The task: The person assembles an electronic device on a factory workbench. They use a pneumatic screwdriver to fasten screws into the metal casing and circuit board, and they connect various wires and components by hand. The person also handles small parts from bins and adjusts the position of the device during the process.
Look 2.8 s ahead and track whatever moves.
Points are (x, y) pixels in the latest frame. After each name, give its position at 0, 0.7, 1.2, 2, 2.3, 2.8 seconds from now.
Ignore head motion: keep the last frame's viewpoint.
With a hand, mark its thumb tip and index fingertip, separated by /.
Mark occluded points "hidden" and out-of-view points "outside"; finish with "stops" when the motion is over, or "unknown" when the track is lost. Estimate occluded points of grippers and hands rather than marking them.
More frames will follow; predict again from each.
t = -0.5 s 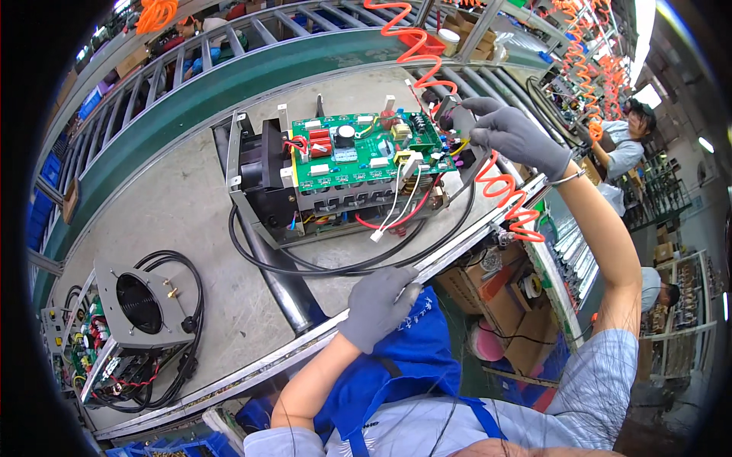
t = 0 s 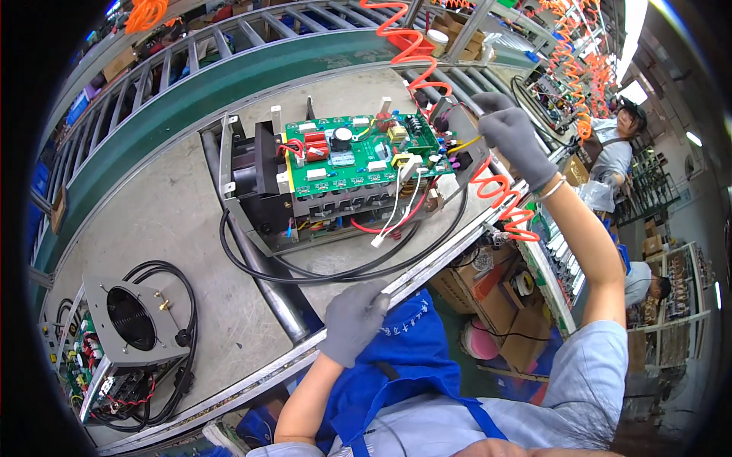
metal chassis with green circuit board: (349, 171) (349, 171) (333, 180) (316, 195) (332, 185) (332, 185)
left hand: (384, 298)/(382, 284) (208, 139)/(194, 116) (219, 119)/(237, 122) (148, 195)/(160, 176) (158, 304)/(146, 274) (386, 223)/(369, 216)
right hand: (479, 127)/(479, 141) (493, 125)/(473, 112) (453, 120)/(437, 97) (443, 130)/(433, 106) (462, 208)/(457, 187) (463, 259)/(454, 244)

